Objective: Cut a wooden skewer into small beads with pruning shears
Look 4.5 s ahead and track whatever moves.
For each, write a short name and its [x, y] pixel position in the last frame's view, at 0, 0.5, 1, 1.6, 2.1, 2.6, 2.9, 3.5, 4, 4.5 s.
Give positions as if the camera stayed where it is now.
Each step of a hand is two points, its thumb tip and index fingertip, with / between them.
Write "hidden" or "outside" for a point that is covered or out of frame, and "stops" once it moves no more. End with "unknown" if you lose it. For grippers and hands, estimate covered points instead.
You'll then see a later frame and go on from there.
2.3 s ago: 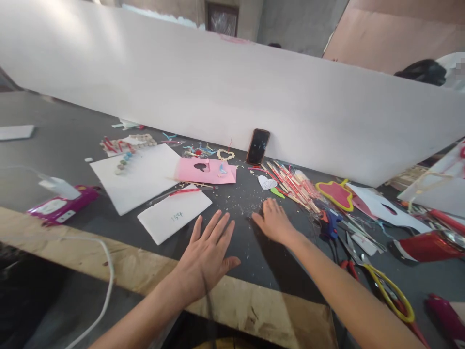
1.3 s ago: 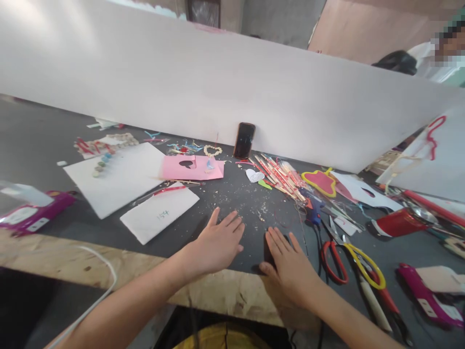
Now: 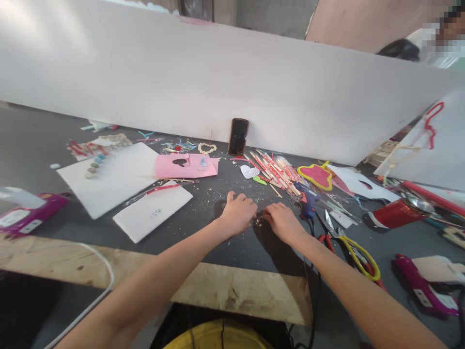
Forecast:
left hand: [253, 211]/[253, 216] [253, 193]/[255, 199] [231, 213]/[239, 198] [193, 243]/[204, 235] [192, 244]/[204, 238] [193, 245]/[204, 240] [204, 243]/[216, 238] [248, 216]/[253, 220] [241, 208]/[244, 210] [238, 209]/[245, 209]
right hand: [267, 213]/[265, 217] [253, 201]/[248, 196] [258, 210]/[254, 214] [247, 214]/[245, 215] [270, 197]/[269, 200] [271, 221]/[269, 216] [271, 212]/[266, 214] [252, 216]/[250, 207] [275, 205]/[270, 204] [264, 223]/[261, 221]

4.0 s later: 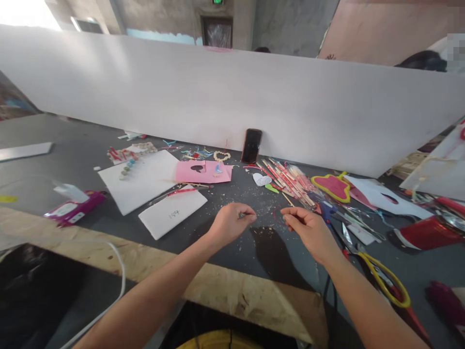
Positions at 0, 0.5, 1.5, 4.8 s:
left hand: [253, 215]/[255, 218] [250, 217]/[256, 217] [212, 252]/[217, 237] [160, 177]/[162, 181]
right hand: [287, 213]/[281, 213] [276, 233]/[272, 231] [283, 239]/[286, 232] [304, 252]/[294, 237]

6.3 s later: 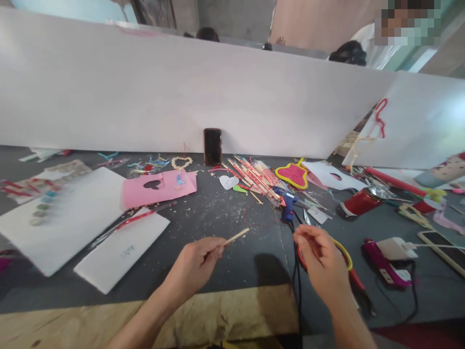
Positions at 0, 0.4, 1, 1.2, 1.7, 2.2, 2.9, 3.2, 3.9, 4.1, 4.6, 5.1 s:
wooden skewer: [224, 243] [226, 243] [219, 248] [220, 243] [205, 240] [201, 250] [211, 245] [216, 248] [232, 253] [232, 254] [235, 249] [235, 252]
scissors with red and yellow handles: [320, 244] [314, 242] [319, 246] [320, 244] [328, 246] [317, 245] [249, 224] stops
left hand: [221, 248]/[229, 250] [224, 248]/[229, 245] [218, 250]/[225, 247] [219, 248]/[228, 244] [207, 240]/[213, 239] [210, 218]/[214, 206] [218, 210]/[220, 202] [219, 211]/[220, 207] [225, 214]/[226, 217] [226, 215]/[228, 218] [231, 218]/[234, 220] [229, 217]/[234, 221]
right hand: [301, 237]/[299, 230] [313, 247]/[320, 237] [315, 245]/[323, 233] [314, 242]/[324, 231] [325, 240]/[331, 231] [311, 245]/[307, 224] [250, 229]/[245, 213] [249, 232]/[243, 216] [233, 239]/[234, 248] [231, 239]/[234, 251] [233, 237]/[236, 247] [233, 237]/[236, 247]

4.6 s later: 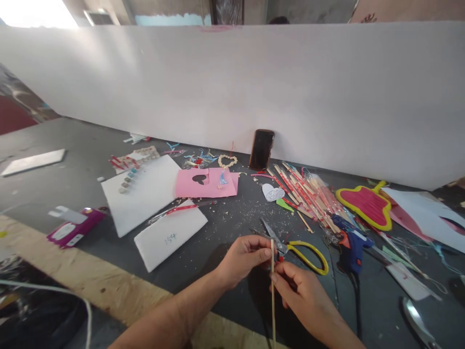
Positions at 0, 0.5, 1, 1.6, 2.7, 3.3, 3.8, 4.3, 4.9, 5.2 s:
wooden skewer: [273, 294] [273, 298] [269, 305] [267, 305] [238, 277] [258, 260] [256, 271] [256, 273] [244, 292] [232, 321]
scissors with red and yellow handles: [288, 254] [288, 254] [288, 254] [288, 254] hidden [293, 292] [287, 305] [289, 311] [355, 329] [349, 330]
left hand: [275, 250]/[277, 252] [274, 249]/[277, 254] [270, 243]/[267, 249] [268, 244]/[267, 240] [259, 240]/[262, 241] [271, 260]/[274, 263] [269, 274]/[272, 284] [268, 274]/[269, 283] [260, 274]/[261, 282] [239, 323]/[242, 326]
right hand: [271, 273]/[273, 287] [271, 273]/[273, 286] [297, 255]/[293, 271] [370, 265]/[355, 258] unknown

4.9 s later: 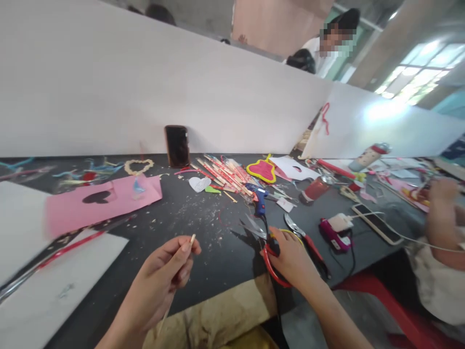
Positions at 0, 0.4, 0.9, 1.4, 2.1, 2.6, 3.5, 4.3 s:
wooden skewer: [182, 266] [173, 292] [182, 288] [187, 258] [176, 243] [180, 249] [183, 257] [179, 256]
pruning shears with red and cream handles: [305, 242] [305, 242] [303, 243] [273, 243] [223, 244] [219, 248] [217, 257] [219, 253]
left hand: [192, 244]/[196, 250] [178, 287]/[185, 290] [189, 280]/[195, 286] [195, 249]/[201, 254] [181, 235]/[187, 243] [185, 244]/[190, 253] [188, 255]/[192, 269] [186, 255]/[193, 259]
right hand: [268, 249]/[270, 229] [273, 254]/[270, 234] [302, 248]/[304, 241] unknown

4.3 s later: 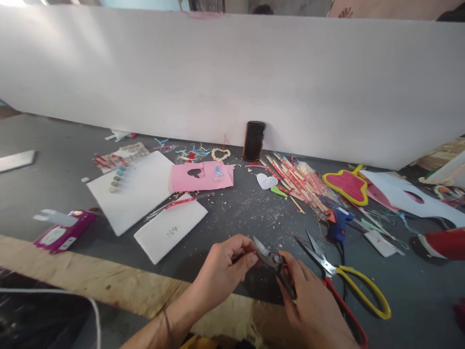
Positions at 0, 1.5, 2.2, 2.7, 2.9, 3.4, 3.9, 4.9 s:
left hand: [256, 255]/[260, 261] [257, 256]/[258, 265] [257, 258]/[258, 269] [258, 258]/[261, 272] [259, 260]/[260, 274] [257, 256]/[259, 266] [259, 258]/[261, 271] [257, 256]/[263, 267]

